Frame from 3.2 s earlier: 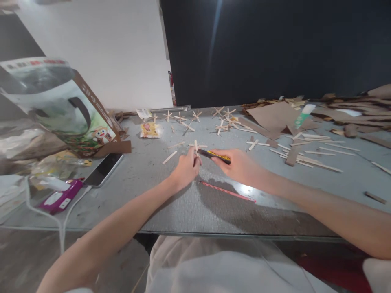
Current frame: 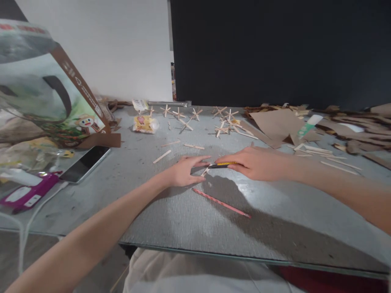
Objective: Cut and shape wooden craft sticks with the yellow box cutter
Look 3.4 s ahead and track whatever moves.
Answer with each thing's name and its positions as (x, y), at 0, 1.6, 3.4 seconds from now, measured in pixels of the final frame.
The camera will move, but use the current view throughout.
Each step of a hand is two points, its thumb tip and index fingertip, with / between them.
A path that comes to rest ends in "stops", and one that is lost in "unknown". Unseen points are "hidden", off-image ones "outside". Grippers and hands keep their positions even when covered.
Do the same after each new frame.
left hand: (205, 180)/(213, 158) (209, 181)/(208, 155) (208, 179)/(207, 149)

